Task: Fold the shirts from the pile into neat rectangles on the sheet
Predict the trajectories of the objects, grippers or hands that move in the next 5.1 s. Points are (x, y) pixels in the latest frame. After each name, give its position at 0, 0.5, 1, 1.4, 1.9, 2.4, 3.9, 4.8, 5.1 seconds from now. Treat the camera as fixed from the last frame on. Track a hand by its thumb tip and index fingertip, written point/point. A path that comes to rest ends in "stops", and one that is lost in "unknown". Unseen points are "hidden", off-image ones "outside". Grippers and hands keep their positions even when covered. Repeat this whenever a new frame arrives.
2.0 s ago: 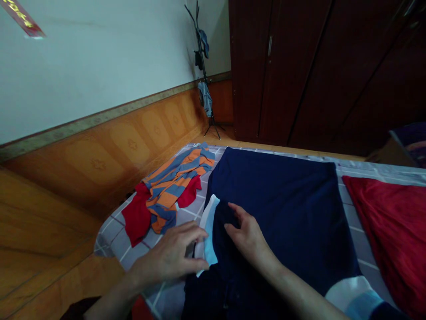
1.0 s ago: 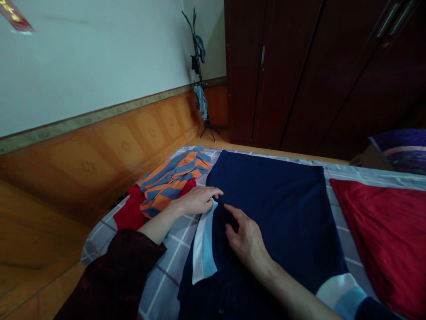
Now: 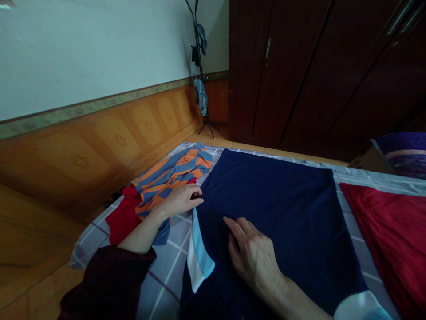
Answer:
navy polo shirt with light blue and white trim: (273, 233) (273, 237) (272, 239) (264, 244) (273, 252) (271, 252) (249, 248) (252, 250) (250, 240)
left hand: (202, 199)/(202, 199) (204, 187)/(210, 185) (202, 223)/(202, 226) (202, 271)/(196, 257) (169, 301)/(189, 289) (180, 293)/(191, 295) outside outside (271, 307)/outside
right hand: (235, 237)/(223, 220) (233, 245)/(223, 245) (220, 268)/(212, 264) (216, 263)/(211, 267) (213, 266)/(212, 272) (216, 277)/(217, 280) outside (353, 265)/(330, 243) (332, 277)/(326, 264)

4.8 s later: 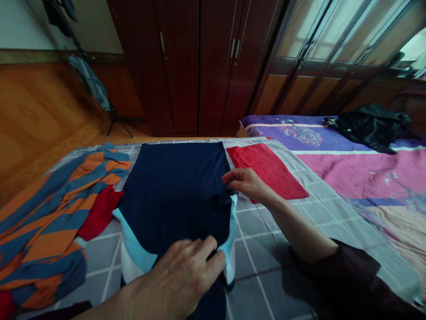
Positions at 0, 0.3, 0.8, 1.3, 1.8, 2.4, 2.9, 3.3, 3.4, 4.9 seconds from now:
navy polo shirt with light blue and white trim: (180, 213) (180, 208) (182, 210) (182, 209) (183, 208) (184, 209) (184, 212) (183, 204) (182, 202) (180, 210)
left hand: (201, 264)/(217, 260) (200, 240)/(221, 232) (215, 247)/(224, 250) (208, 244)/(217, 249) (208, 229)/(206, 242) (221, 214)/(216, 210) (224, 233)/(220, 234) (204, 224)/(200, 222) (193, 220)/(192, 216) (209, 262)/(212, 263)
right hand: (230, 186)/(221, 181) (226, 200)/(224, 195) (222, 193)/(223, 191) (226, 191)/(229, 193) (227, 190)/(228, 192) (227, 188)/(228, 191) (226, 192)/(226, 193) (224, 193)/(221, 191) (223, 193)/(221, 191) (232, 197)/(238, 198)

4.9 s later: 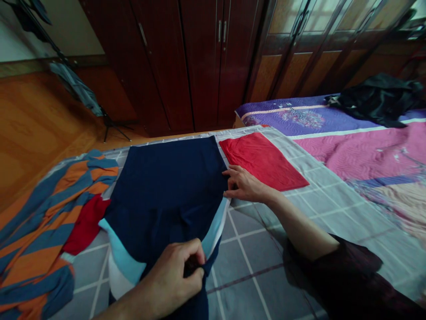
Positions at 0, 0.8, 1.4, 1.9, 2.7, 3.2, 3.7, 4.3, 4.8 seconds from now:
navy polo shirt with light blue and white trim: (166, 215) (171, 216) (169, 217) (174, 217) (174, 216) (173, 214) (168, 223) (167, 239) (165, 236)
left hand: (197, 269)/(199, 270) (231, 289)/(229, 279) (225, 284)/(228, 273) (148, 253)/(157, 250) (165, 233)/(161, 201) (156, 226)/(151, 199) (130, 302)/(148, 270) outside outside
right hand: (224, 194)/(231, 194) (212, 194)/(214, 187) (212, 190)/(217, 191) (216, 187)/(221, 192) (191, 237)/(184, 204) (200, 204)/(203, 182) (219, 263)/(196, 246) outside outside

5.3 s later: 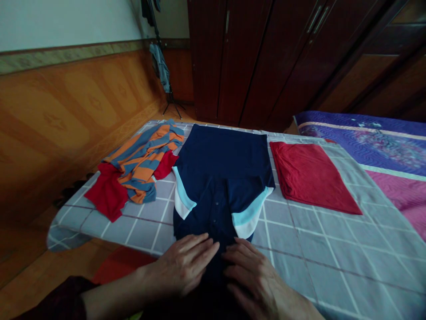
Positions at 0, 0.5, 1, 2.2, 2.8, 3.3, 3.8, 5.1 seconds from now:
navy polo shirt with light blue and white trim: (221, 191) (222, 191) (224, 175) (225, 151) (223, 155) (226, 153) (220, 183) (225, 181)
left hand: (202, 263)/(220, 245) (195, 253)/(210, 251) (196, 238)/(205, 206) (192, 157)/(199, 157) (197, 150)/(198, 149) (190, 164)/(193, 154) (182, 184)/(186, 171) (204, 152)/(203, 148)
right hand: (234, 287)/(223, 284) (250, 287)/(215, 246) (229, 229)/(212, 216) (229, 138)/(229, 140) (235, 132)/(236, 133) (266, 171)/(266, 176) unknown

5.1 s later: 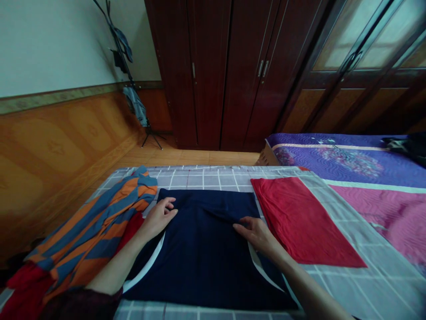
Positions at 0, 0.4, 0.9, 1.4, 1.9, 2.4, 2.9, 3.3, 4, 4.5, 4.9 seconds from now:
navy polo shirt with light blue and white trim: (208, 249) (206, 248) (207, 247) (206, 245) (211, 235) (208, 239) (208, 243) (205, 243) (215, 246) (209, 245) (208, 244)
left hand: (178, 211)/(177, 202) (171, 225)/(171, 226) (166, 203)/(166, 200) (161, 199)/(161, 195) (174, 187)/(175, 188) (172, 185)/(173, 182) (212, 244)/(217, 240) (245, 224)/(247, 220) (228, 203)/(230, 202) (181, 210)/(176, 217) (185, 206)/(183, 208)
right hand: (235, 224)/(237, 224) (232, 215)/(230, 220) (233, 212)/(232, 215) (244, 194)/(243, 189) (251, 187)/(251, 190) (252, 191)/(252, 189) (272, 268)/(274, 281) (284, 290)/(291, 313) (282, 270)/(284, 284) (266, 257)/(265, 260) (250, 269)/(243, 264)

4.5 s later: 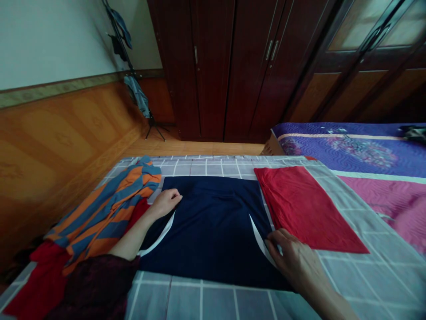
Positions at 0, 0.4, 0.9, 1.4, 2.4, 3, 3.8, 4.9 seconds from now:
navy polo shirt with light blue and white trim: (212, 229) (211, 229) (210, 227) (207, 228) (211, 229) (203, 227) (208, 223) (177, 225)
left hand: (185, 197)/(180, 204) (188, 193)/(186, 195) (205, 231)/(206, 206) (178, 204)/(177, 189) (193, 260)/(201, 233) (243, 301)/(241, 249) (250, 264)/(254, 260) (146, 247)/(148, 236)
right hand: (267, 241)/(266, 244) (251, 252)/(245, 247) (221, 237)/(219, 211) (225, 231)/(224, 208) (275, 265)/(282, 262) (262, 246)/(257, 237) (257, 193)/(260, 188) (184, 156)/(186, 160)

